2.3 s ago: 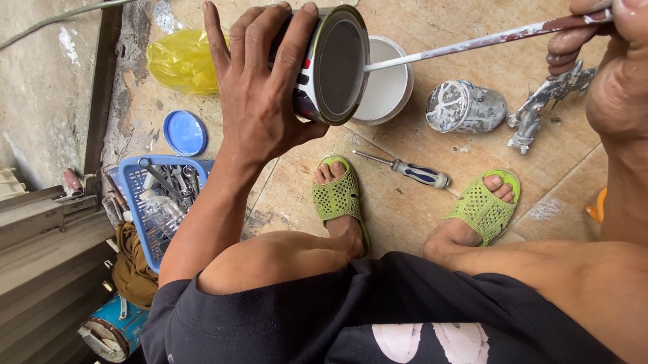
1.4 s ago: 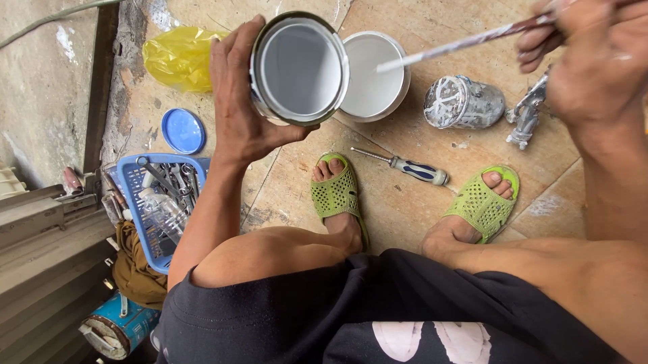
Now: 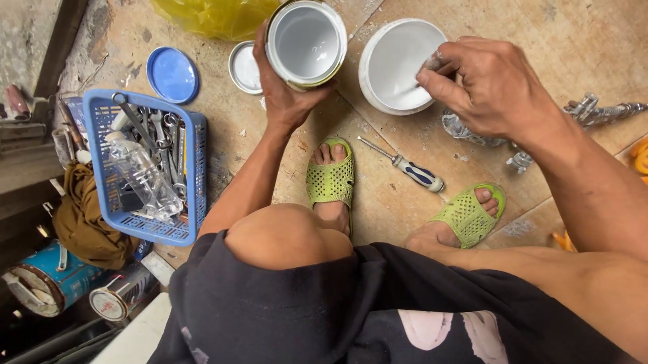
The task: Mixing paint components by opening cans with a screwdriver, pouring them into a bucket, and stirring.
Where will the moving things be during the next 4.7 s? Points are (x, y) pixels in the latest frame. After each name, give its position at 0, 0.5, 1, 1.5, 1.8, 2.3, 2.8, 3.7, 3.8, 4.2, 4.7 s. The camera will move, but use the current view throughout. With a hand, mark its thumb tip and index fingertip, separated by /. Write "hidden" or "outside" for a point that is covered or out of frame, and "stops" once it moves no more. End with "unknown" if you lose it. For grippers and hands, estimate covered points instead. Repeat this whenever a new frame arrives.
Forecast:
metal paint can: (306, 44) (299, 52) (298, 52) (300, 51) (301, 48) (317, 44) (326, 40) (306, 31) (306, 29) stops
paint-coated red stirring stick: (430, 69) (440, 67) (444, 65) (436, 87) (449, 71) (443, 78) (431, 64) (443, 81) (434, 57) (468, 53) (508, 43)
white plastic bucket: (403, 67) (403, 67) (403, 67) (403, 67) (403, 67) (403, 67) (403, 67) (403, 67) (403, 67) (403, 67) (432, 65)
left hand: (333, 83)/(262, 26) (333, 84)/(260, 45) (332, 84)/(261, 44) (331, 87)/(260, 51) (337, 79)/(266, 43) (341, 83)/(274, 21) (345, 78)/(281, 14) (338, 59)/(267, 12) (338, 56)/(268, 9) (323, 82)/(270, 57) (430, 116)/(404, 21)
right hand: (418, 76)/(435, 74) (434, 67)/(459, 87) (441, 58)/(464, 82) (430, 81)/(444, 84) (460, 64)/(461, 74) (448, 70)/(464, 79) (432, 70)/(432, 62) (434, 70)/(458, 83) (429, 67)/(436, 58) (470, 46)/(484, 45) (516, 48)/(516, 40)

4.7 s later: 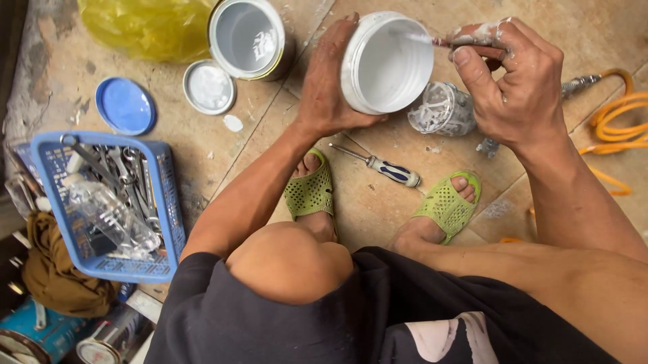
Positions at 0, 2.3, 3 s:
paint-coated red stirring stick: (451, 41) (583, 21) (440, 59)
white plastic bucket: (387, 64) (376, 26) (389, 42)
left hand: (390, 117)/(348, 27) (392, 74)/outside (395, 87)/outside
right hand: (459, 46)/(458, 37) (647, 30)/(592, 20) (458, 38)/(453, 49)

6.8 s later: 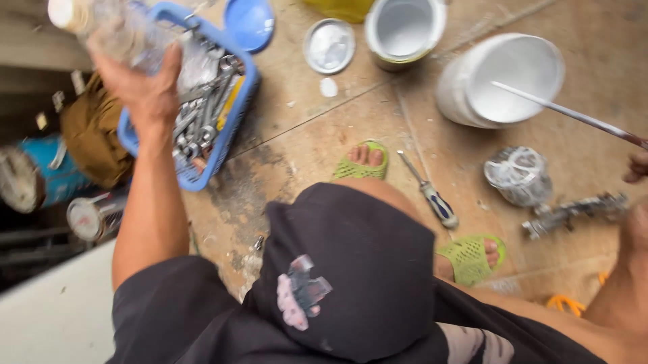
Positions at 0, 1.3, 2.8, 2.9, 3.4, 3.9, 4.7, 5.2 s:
metal paint can: (404, 30) (407, 24) (518, 0) outside (590, 39) (603, 57) (592, 60) (581, 58)
paint-coated red stirring stick: (577, 115) (600, 110) (634, 127) (643, 135) outside outside outside (647, 143)
clear plastic bottle: (119, 30) (260, 101) stops
left hand: (174, 40)/(108, 22) (418, 71)/(366, 2) (484, 42)/outside (491, 28)/outside (547, 51)/(598, 6) (559, 54)/(612, 27) (567, 43)/(618, 29) (558, 37)/(604, 29)
right hand: outside/(639, 140) (636, 113)/(631, 113) outside outside outside outside outside outside

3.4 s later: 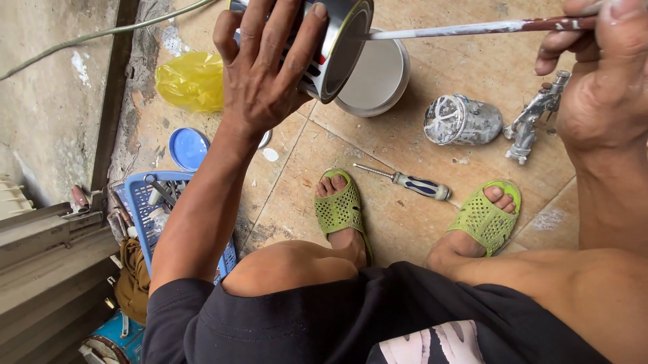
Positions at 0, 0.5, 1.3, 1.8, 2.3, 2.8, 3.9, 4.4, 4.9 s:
metal paint can: (319, 42) (333, 47) (335, 51) (334, 52) (337, 51) (340, 52) (319, 42) (312, 55) (279, 60)
paint-coated red stirring stick: (496, 27) (508, 29) (494, 38) (490, 42) (490, 42) (491, 38) (493, 27) (492, 23) (429, 48)
left hand: (324, 56)/(316, 15) (328, 55)/(334, 20) (328, 44)/(344, 16) (323, 43)/(342, 19) (323, 45)/(343, 19) (329, 45)/(346, 22) (340, 80)/outside (329, 107)/(271, 11) (309, 105)/(229, 35)
right hand: (621, 6)/(568, 10) (594, 8)/(553, 19) (580, 6)/(546, 26) (572, 11)/(545, 27) (565, 9)/(531, 32) (567, 6)/(534, 27) (637, 12)/(601, 26) (642, 5)/(593, 24) (447, 16)/(447, 35)

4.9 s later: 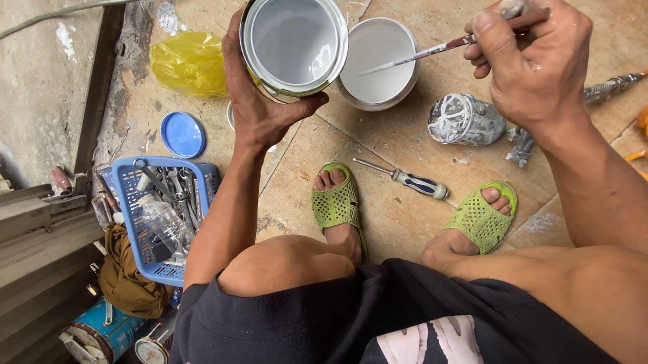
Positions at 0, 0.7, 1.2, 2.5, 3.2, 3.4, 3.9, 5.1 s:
metal paint can: (294, 45) (283, 88) (278, 122) (287, 118) stops
paint-coated red stirring stick: (454, 43) (396, 69) (375, 50) (414, 59) (396, 43) (409, 52) (409, 47) (402, 60)
round metal paint can lid: (231, 115) (231, 115) (231, 115) (252, 111) (249, 120) (247, 120) (246, 124) (268, 115)
left hand: (322, 96)/(243, 14) (306, 123)/(243, 76) (308, 156)/(243, 124) (247, 128)/(244, 84) (268, 141)/(233, 93) (267, 139)/(230, 94) (280, 140)/(226, 97) (284, 137)/(283, 136)
right hand: (477, 11)/(473, 31) (388, 65)/(398, 65) (377, 46)/(387, 46) (404, 41)/(445, 59) (396, 28)/(411, 35) (401, 37)/(414, 52) (404, 30)/(428, 37) (400, 39)/(419, 49)

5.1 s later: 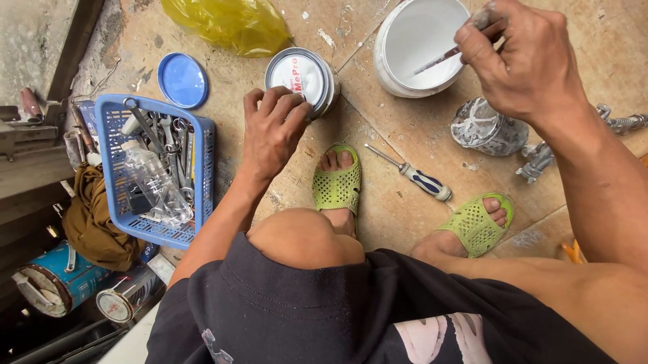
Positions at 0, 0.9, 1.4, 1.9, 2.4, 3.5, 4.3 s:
metal paint can: (303, 85) (308, 81) (310, 83) (251, 136) (240, 153) stops
paint-coated red stirring stick: (456, 51) (463, 43) (460, 49) (485, 10) hidden (471, 53) (475, 66)
white plastic bucket: (422, 47) (422, 47) (422, 47) (422, 47) (422, 47) (420, 65) (421, 62)
round metal paint can lid: (298, 80) (303, 77) (302, 82) (241, 140) (230, 157) stops
left hand: (309, 108)/(308, 106) (322, 113)/(303, 50) (337, 115)/(285, 35) (281, 157)/(219, 108) (344, 130)/(295, 49) (411, 108)/(390, 15) (414, 103)/(398, 15)
right hand: (462, 26)/(476, 43) (461, 16)/(480, 40) (465, 14)/(484, 33) (464, 4)/(490, 37) unknown

